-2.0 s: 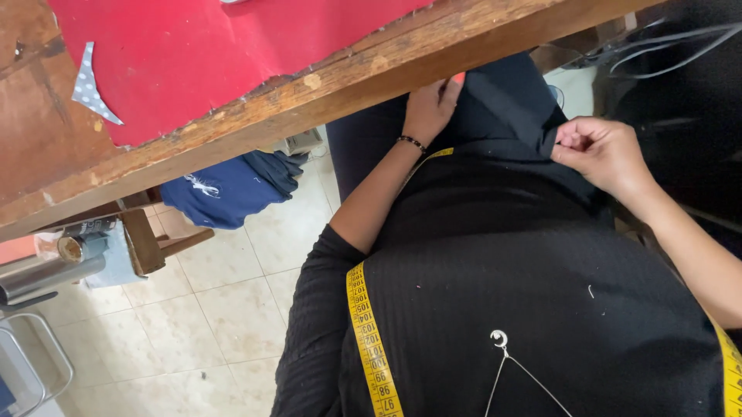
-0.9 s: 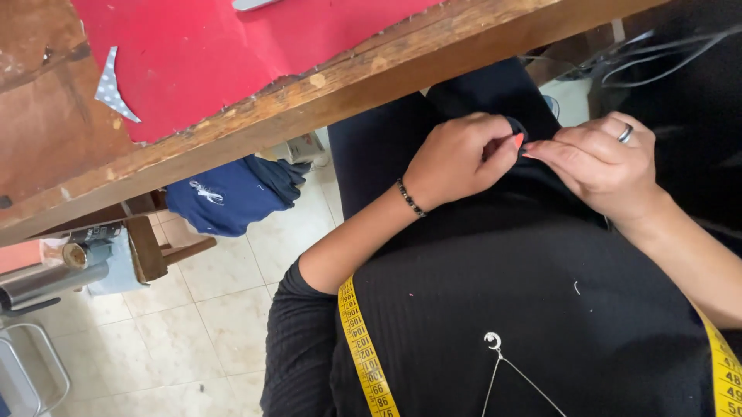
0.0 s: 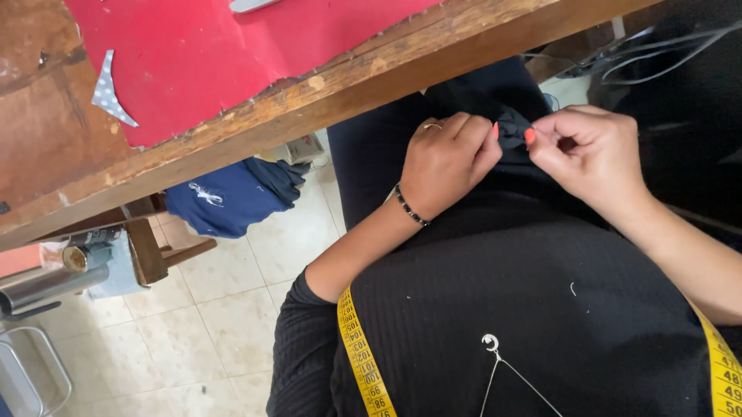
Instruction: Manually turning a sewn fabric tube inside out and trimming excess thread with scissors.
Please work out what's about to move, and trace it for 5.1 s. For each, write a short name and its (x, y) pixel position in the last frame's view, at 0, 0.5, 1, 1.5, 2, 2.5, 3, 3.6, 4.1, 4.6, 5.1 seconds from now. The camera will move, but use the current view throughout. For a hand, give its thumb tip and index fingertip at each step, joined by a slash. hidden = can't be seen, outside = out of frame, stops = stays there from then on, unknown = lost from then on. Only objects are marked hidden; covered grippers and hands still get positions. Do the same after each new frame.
black fabric tube: (510, 125) (507, 131) (522, 126) (479, 134) (504, 131) (518, 102) (496, 90) (486, 137) (475, 145) (465, 142) (473, 153)
left hand: (495, 126)/(478, 141) (484, 117)/(475, 138) (515, 138)/(499, 146) (433, 117)/(441, 113) (453, 110)/(435, 126) (431, 91)/(424, 104) (416, 117)/(419, 120) (496, 172)/(478, 169) (490, 176)/(476, 188) (494, 177)/(489, 185) (443, 135)/(442, 136)
right hand: (526, 130)/(533, 145) (526, 141)/(531, 150) (527, 141)/(532, 139) (528, 148)/(538, 147) (563, 157)/(571, 176) (622, 120)/(615, 114) (560, 80)/(577, 58) (497, 155)/(496, 125) (519, 163)/(508, 133) (515, 179)/(518, 176) (526, 186)/(537, 193)

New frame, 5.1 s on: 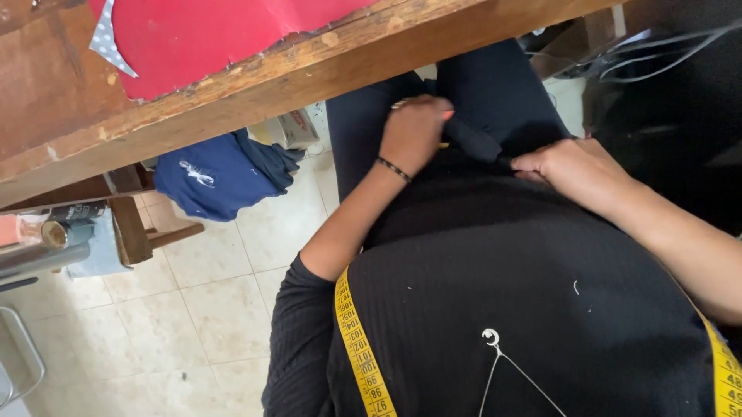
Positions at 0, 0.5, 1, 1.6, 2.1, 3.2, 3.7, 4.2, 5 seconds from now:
black fabric tube: (475, 141) (495, 136) (519, 99) (521, 106) (508, 126) (483, 127) (313, 219) (99, 200) (280, 108)
silver metal scissors: outside outside outside outside outside outside outside outside (441, 40)
left hand: (445, 122)/(445, 124) (446, 105)/(430, 106) (410, 83)/(406, 104) (515, 106)/(500, 129) (498, 137)/(495, 116) (446, 113)/(465, 118) (349, 236)/(384, 191) (45, 186)/(65, 110) (306, 144)/(341, 60)
right hand: (526, 177)/(536, 184) (550, 165)/(553, 166) (631, 107)/(630, 115) (500, 130)/(522, 85) (521, 93)/(527, 84) (509, 114)/(502, 106) (407, 57)/outside outside (429, 113)/(426, 106)

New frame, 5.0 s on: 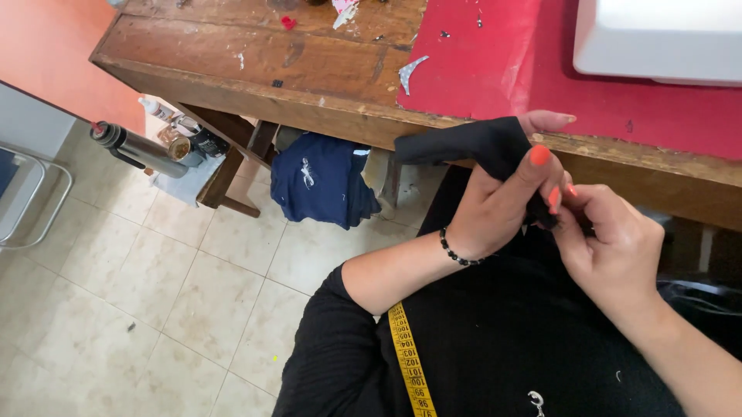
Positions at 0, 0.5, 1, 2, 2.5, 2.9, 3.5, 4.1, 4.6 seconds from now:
black fabric tube: (493, 145) (417, 111) (441, 119) (516, 66) (516, 76) (507, 89) (508, 110) (467, 106) (450, 114)
silver metal scissors: (581, 178) (547, 210) (547, 210) (576, 180) (587, 166) (593, 186) (582, 202) (551, 200) (558, 201)
left hand: (546, 155)/(571, 135) (434, 100)/(467, 96) (497, 133)/(485, 97) (517, 114)/(514, 96) (510, 106)/(526, 90) (528, 136)/(538, 127) (509, 147)/(512, 108) (511, 115)/(519, 85) (458, 108)/(496, 96)
right hand: (565, 207)/(567, 201) (565, 235)/(573, 226) (557, 229)/(569, 220) (581, 184)/(569, 163) (577, 180)/(569, 127) (560, 160)/(558, 90) (574, 177)/(575, 159) (543, 212)/(572, 171) (553, 212)/(578, 162)

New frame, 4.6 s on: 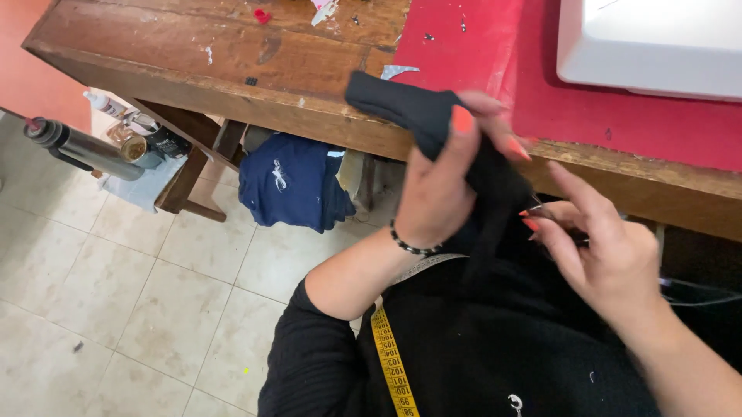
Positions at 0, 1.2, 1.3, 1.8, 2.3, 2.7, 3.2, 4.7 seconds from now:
black fabric tube: (446, 127) (463, 231) (466, 225) (444, 205) (436, 205) (434, 212) (438, 215) (422, 201)
left hand: (456, 122)/(492, 110) (419, 225)/(431, 206) (437, 223)/(440, 200) (485, 227)/(471, 231) (491, 226)/(488, 227) (489, 240)/(483, 246) (399, 196)/(395, 200) (467, 222)/(458, 227)
right hand: (539, 223)/(564, 175) (507, 237)/(497, 217) (502, 232)/(497, 214) (503, 226)/(504, 216) (493, 236)/(493, 240) (492, 249)/(492, 257) (481, 244)/(491, 252) (488, 236)/(490, 234)

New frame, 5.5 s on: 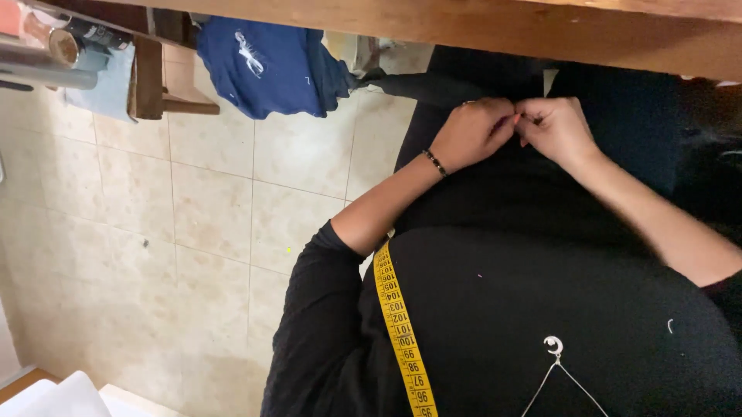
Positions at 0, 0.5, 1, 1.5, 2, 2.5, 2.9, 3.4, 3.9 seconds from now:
black fabric tube: (441, 89) (457, 103) (460, 92) (458, 80) (445, 73) (503, 68) (440, 66) (441, 73) (433, 73)
left hand: (515, 125)/(514, 123) (401, 71)/(400, 66) (396, 69)/(397, 77) (360, 67)/(363, 71) (353, 72)/(356, 80) (470, 79)/(450, 66) (510, 89)/(497, 93) (513, 107)/(501, 112) (505, 107)/(497, 107)
right hand: (516, 122)/(510, 124) (510, 129)/(512, 121) (521, 131)/(521, 128) (567, 104)/(572, 101) (540, 58)/(538, 53) (541, 75)/(558, 97) (536, 91)/(552, 86) (528, 104)/(530, 102) (513, 111)/(512, 110)

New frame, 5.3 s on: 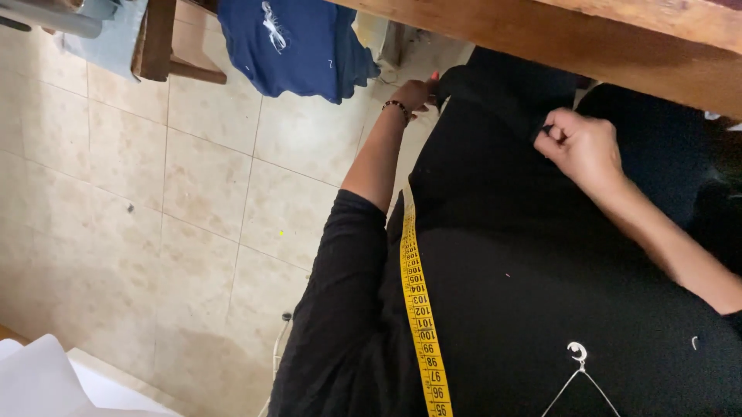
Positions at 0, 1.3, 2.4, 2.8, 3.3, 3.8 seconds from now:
black fabric tube: (489, 98) (495, 92) (524, 97) (531, 95) (532, 99) (524, 95)
left hand: (436, 76)/(434, 100) (571, 145)/(541, 147) (537, 143)/(528, 150) (569, 143)/(543, 138) (553, 144)/(538, 151) (552, 143)/(527, 142)
right hand: (540, 135)/(546, 134) (580, 157)/(595, 162) (594, 126)/(591, 116) (584, 127)/(574, 144) (582, 131)/(588, 139) (561, 142)/(570, 144)

